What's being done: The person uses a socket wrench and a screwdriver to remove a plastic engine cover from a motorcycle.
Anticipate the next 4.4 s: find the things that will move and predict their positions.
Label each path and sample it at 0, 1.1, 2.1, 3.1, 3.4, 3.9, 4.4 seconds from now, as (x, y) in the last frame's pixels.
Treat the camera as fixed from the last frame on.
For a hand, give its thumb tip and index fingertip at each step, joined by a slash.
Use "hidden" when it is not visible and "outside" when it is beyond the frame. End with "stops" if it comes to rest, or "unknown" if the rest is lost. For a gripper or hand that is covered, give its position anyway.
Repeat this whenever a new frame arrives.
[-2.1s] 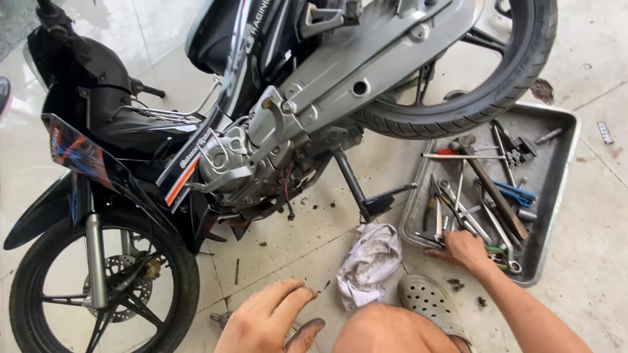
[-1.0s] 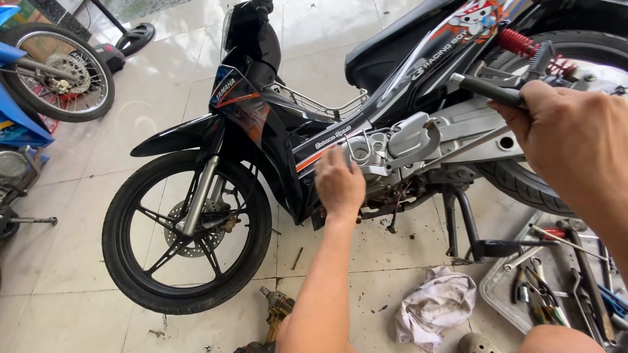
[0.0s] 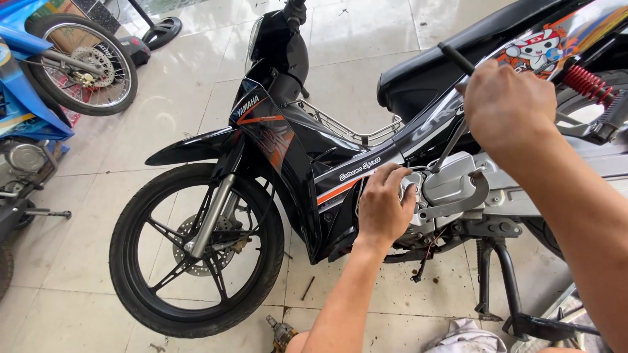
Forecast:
T-handle socket wrench: (464, 113) (480, 128) (486, 119) (473, 94) (502, 110) (503, 113) (503, 118)
left hand: (414, 186)/(408, 172) (458, 85)/(479, 72) (477, 137)/(471, 139) (463, 128)/(462, 121) (479, 141)/(475, 138) (481, 142)/(474, 146) (487, 140)/(482, 142)
right hand: (493, 82)/(491, 94) (496, 64)/(501, 87) (435, 95)/(426, 96) (523, 64)/(476, 76) (496, 88)/(483, 72) (515, 69)/(474, 110) (467, 102)/(460, 89)

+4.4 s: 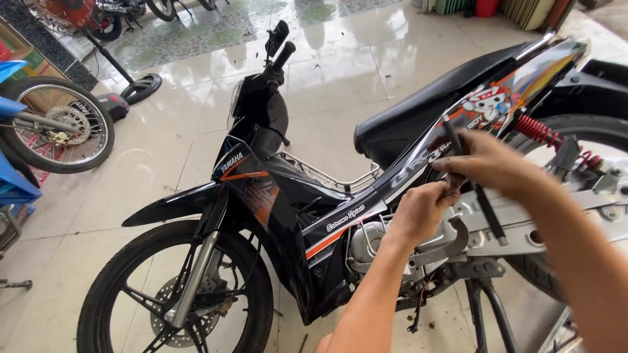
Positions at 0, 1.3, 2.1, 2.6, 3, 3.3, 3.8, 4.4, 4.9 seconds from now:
T-handle socket wrench: (467, 178) (449, 176) (452, 153) (480, 171) (457, 174) (443, 176) (464, 191) (515, 224) (532, 228)
left hand: (456, 197)/(452, 198) (438, 168)/(443, 165) (440, 183)/(453, 157) (474, 191)/(473, 180) (450, 197)/(467, 193) (447, 189)/(440, 182) (460, 203)/(456, 202) (439, 246)/(441, 230) (372, 263)/(359, 268)
right hand: (434, 166)/(427, 154) (450, 225)/(460, 203) (440, 188)/(491, 215) (439, 127)/(487, 141) (420, 245)/(434, 274) (593, 105)/(584, 129) (463, 229)/(469, 173) (539, 190)/(540, 189) (523, 200)/(532, 199)

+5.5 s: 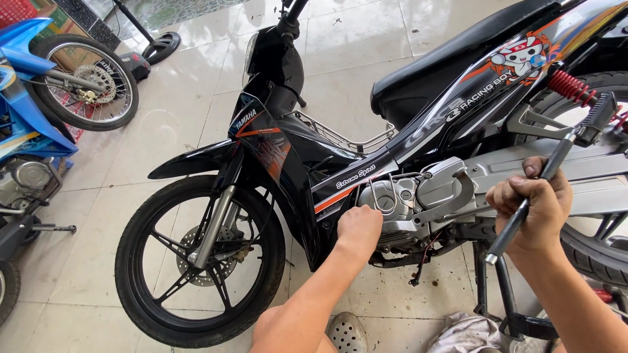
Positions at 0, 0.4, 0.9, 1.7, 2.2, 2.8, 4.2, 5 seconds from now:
T-handle socket wrench: (530, 196) (518, 235) (501, 213) (505, 199) (535, 192) (452, 183) (510, 198) (504, 180)
right hand: (514, 185)/(528, 175) (519, 218)/(534, 215) (538, 164)/(546, 173) (539, 162)/(556, 168) (509, 153)/(509, 154) (428, 172)/(462, 187) (555, 160)/(551, 151) (507, 181)/(496, 174)

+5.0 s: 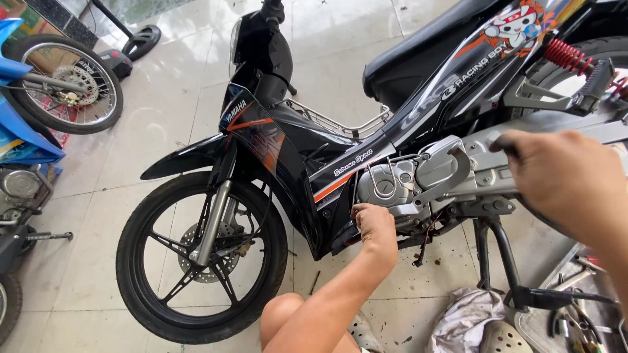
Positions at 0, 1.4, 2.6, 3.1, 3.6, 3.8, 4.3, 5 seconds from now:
T-handle socket wrench: (510, 157) (498, 160) (586, 204) (544, 196) (492, 195) (514, 198) (529, 224) (543, 179)
right hand: (514, 158)/(502, 151) (532, 145)/(494, 138) (606, 155)/(607, 160) (580, 156)/(566, 158) (460, 185)/(473, 170) (567, 196)/(541, 185) (530, 204)/(513, 191) (584, 176)/(575, 161)

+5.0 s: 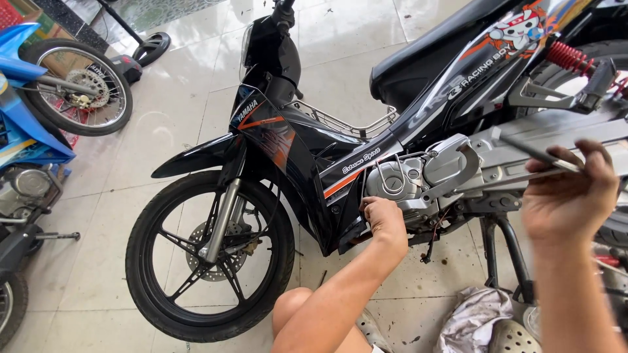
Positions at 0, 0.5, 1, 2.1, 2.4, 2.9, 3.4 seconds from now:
T-handle socket wrench: (549, 165) (547, 184) (533, 204) (527, 166) (558, 166) (517, 217) (513, 153)
right hand: (589, 160)/(580, 147) (547, 185)/(545, 179) (532, 184)/(514, 169) (545, 164)/(529, 153) (572, 174)/(577, 162) (520, 196)/(512, 181) (528, 162)/(505, 143)

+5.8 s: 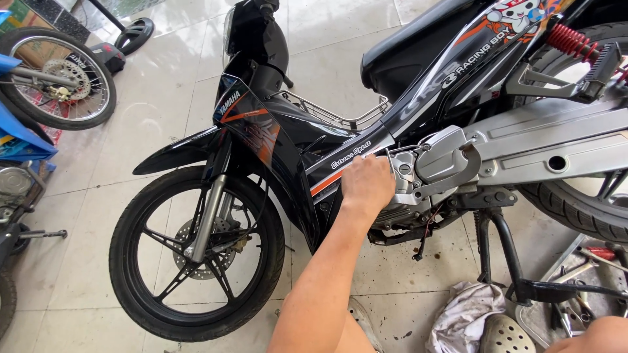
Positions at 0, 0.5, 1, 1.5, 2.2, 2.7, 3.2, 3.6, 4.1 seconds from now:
left hand: (390, 179)/(383, 176) (413, 166)/(411, 166) (417, 155)/(423, 149) (422, 150)/(419, 144) (458, 251)/(444, 249) (436, 226)/(434, 225) (395, 157)/(399, 159) (409, 151)/(416, 151) (415, 146)/(414, 143)

